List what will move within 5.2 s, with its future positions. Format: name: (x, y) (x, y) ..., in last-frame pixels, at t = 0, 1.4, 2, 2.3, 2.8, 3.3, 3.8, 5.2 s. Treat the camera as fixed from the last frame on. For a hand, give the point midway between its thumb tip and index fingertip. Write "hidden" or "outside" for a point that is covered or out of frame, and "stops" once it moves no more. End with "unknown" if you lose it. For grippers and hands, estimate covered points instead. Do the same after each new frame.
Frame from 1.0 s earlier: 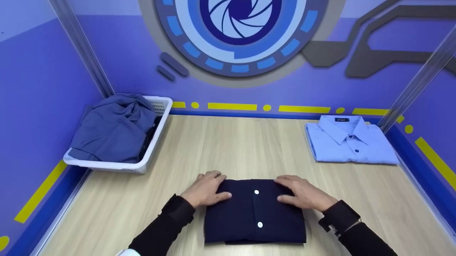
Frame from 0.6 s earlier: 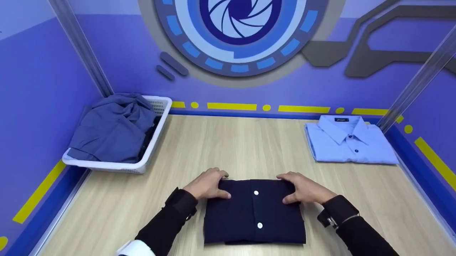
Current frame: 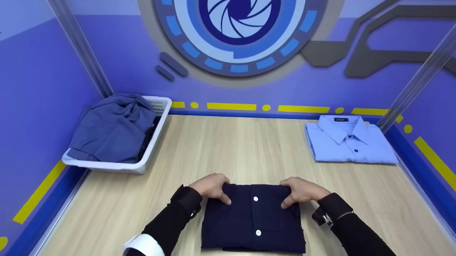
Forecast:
folded navy button-up shirt: (253, 217) (250, 182) (255, 160) (255, 174) (249, 194) (249, 197) (249, 197) (253, 202)
left hand: (233, 197) (227, 166) (228, 158) (228, 181) (224, 215) (226, 221) (226, 214) (216, 205)
right hand: (285, 203) (286, 168) (289, 161) (291, 181) (288, 213) (283, 219) (284, 216) (289, 208)

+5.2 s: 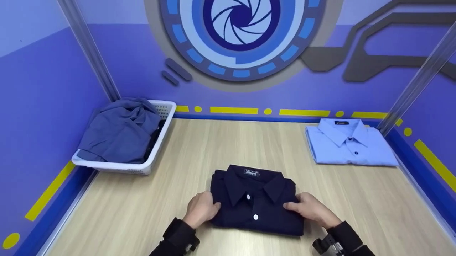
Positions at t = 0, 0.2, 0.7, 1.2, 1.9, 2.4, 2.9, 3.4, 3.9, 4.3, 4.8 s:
folded navy button-up shirt: (254, 202) (255, 202) (261, 198) (270, 192) (276, 189) (287, 185) (299, 180) (314, 156) (337, 134) (354, 127) (355, 141)
left hand: (219, 205) (219, 207) (226, 209) (236, 202) (245, 197) (245, 192) (242, 197) stops
right hand: (290, 208) (285, 210) (295, 197) (301, 196) (291, 201) (303, 197) (316, 189) (327, 163) (346, 142) (362, 136) (368, 148)

